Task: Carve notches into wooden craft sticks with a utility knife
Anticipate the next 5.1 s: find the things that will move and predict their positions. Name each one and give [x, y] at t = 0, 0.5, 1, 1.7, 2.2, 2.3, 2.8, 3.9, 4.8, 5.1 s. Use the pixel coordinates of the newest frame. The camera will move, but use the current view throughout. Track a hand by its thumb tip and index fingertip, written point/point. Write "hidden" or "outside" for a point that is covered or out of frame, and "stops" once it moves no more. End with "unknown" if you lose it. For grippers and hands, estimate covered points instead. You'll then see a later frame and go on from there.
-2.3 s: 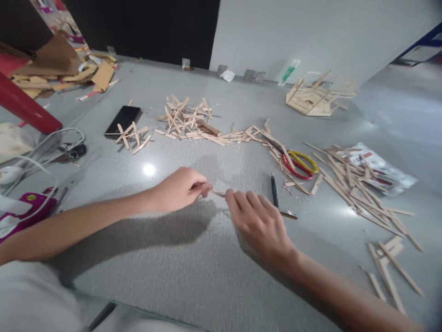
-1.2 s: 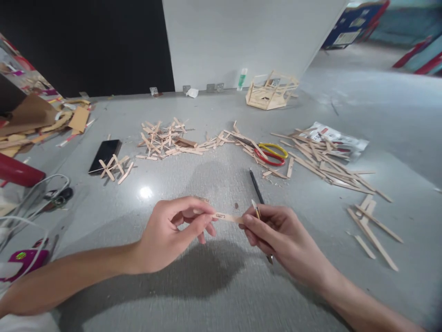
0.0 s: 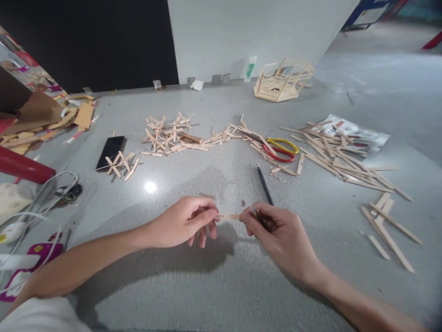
notched wooden craft stick: [229, 217] [213, 185] [214, 186] [215, 187] [213, 191] [214, 189] [214, 191] [218, 188] [225, 200] [218, 189]
slim metal utility knife: [260, 217] [233, 197] [224, 193] [223, 194] [221, 198] [222, 198] [220, 198] [224, 195] [227, 204] [222, 197]
left hand: [221, 211]/[217, 226] [210, 195]/[209, 202] [208, 194]/[209, 206] [209, 194]/[206, 209] [208, 195]/[203, 210] [209, 194]/[204, 209] [208, 195]/[204, 209] [209, 199]/[211, 207] [214, 203]/[224, 206] [209, 197]/[207, 211]
right hand: [240, 214]/[249, 232] [237, 203]/[230, 197] [233, 202]/[223, 190] [236, 203]/[223, 192] [238, 201]/[224, 196] [237, 201]/[224, 195] [233, 200]/[223, 195] [225, 198]/[220, 190] [228, 201]/[223, 203] [224, 199]/[223, 200]

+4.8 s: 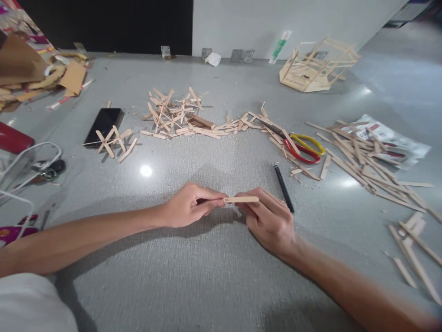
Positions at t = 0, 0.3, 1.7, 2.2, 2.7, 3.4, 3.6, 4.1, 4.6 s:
notched wooden craft stick: [239, 199] [231, 185] [226, 195] [223, 201] [221, 201] [230, 190] [234, 192] [237, 196] [236, 195]
slim metal utility knife: [239, 205] [233, 194] [264, 211] [263, 214] [262, 211] [255, 199] [240, 196] [240, 200] [238, 201]
left hand: [226, 203]/[235, 206] [219, 193]/[214, 209] [218, 195]/[207, 210] [216, 201]/[204, 215] [216, 200]/[202, 213] [221, 194]/[214, 210] [222, 198]/[223, 205] [221, 201]/[227, 198] [222, 197]/[224, 200]
right hand: [242, 201]/[234, 202] [236, 198]/[233, 198] [247, 201]/[243, 212] [235, 206]/[242, 214] [243, 205]/[241, 215] [239, 197]/[236, 193] [241, 199]/[232, 197] [242, 202]/[230, 199] [241, 203]/[231, 201]

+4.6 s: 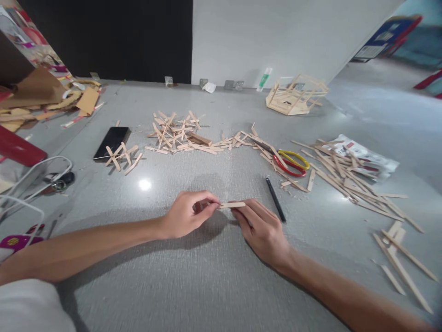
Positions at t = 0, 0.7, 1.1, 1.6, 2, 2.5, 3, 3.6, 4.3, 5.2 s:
notched wooden craft stick: [231, 205] [227, 207] [228, 205] [229, 204] [228, 206] [226, 207] [223, 205] [224, 206] [222, 212] [217, 213]
slim metal utility knife: [234, 210] [231, 213] [232, 210] [232, 209] [230, 211] [229, 213] [229, 211] [236, 209] [239, 212] [241, 231]
right hand: [237, 212]/[227, 210] [233, 215]/[225, 215] [235, 214]/[226, 214] [236, 214]/[225, 211] [234, 215]/[225, 215] [233, 218]/[224, 217] [233, 216]/[224, 215] [239, 210]/[231, 215] [234, 214]/[229, 222] [235, 215]/[231, 201]

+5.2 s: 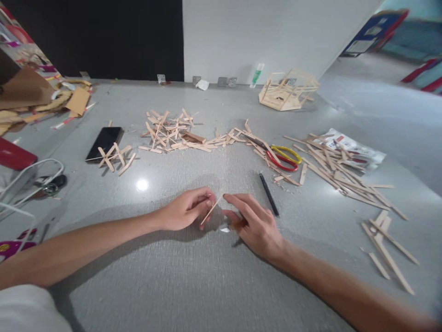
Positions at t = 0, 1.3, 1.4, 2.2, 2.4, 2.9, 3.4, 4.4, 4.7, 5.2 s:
notched wooden craft stick: [211, 210] [214, 199] stops
slim metal utility knife: [235, 227] [250, 209] [252, 214] stops
left hand: [216, 201]/[213, 211] [210, 194]/[205, 209] stops
right hand: [229, 211]/[225, 198] [235, 209]/[224, 202] [234, 210]/[225, 203] [234, 211]/[227, 208] stops

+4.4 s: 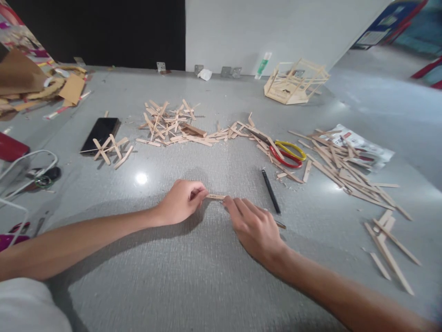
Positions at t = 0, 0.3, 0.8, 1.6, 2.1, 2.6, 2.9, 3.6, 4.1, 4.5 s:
slim metal utility knife: [252, 213] [253, 214] [252, 214] [252, 215] [251, 208] [249, 204] [248, 203] [245, 211] [251, 212] [252, 212]
right hand: [236, 205]/[228, 205] [237, 206]/[228, 205] [237, 206]/[227, 205] [235, 207]/[228, 203] [234, 203]/[228, 206] [235, 202]/[227, 202] [237, 205]/[227, 194] [236, 205]/[232, 210] [242, 205]/[235, 208] [242, 206]/[235, 208]

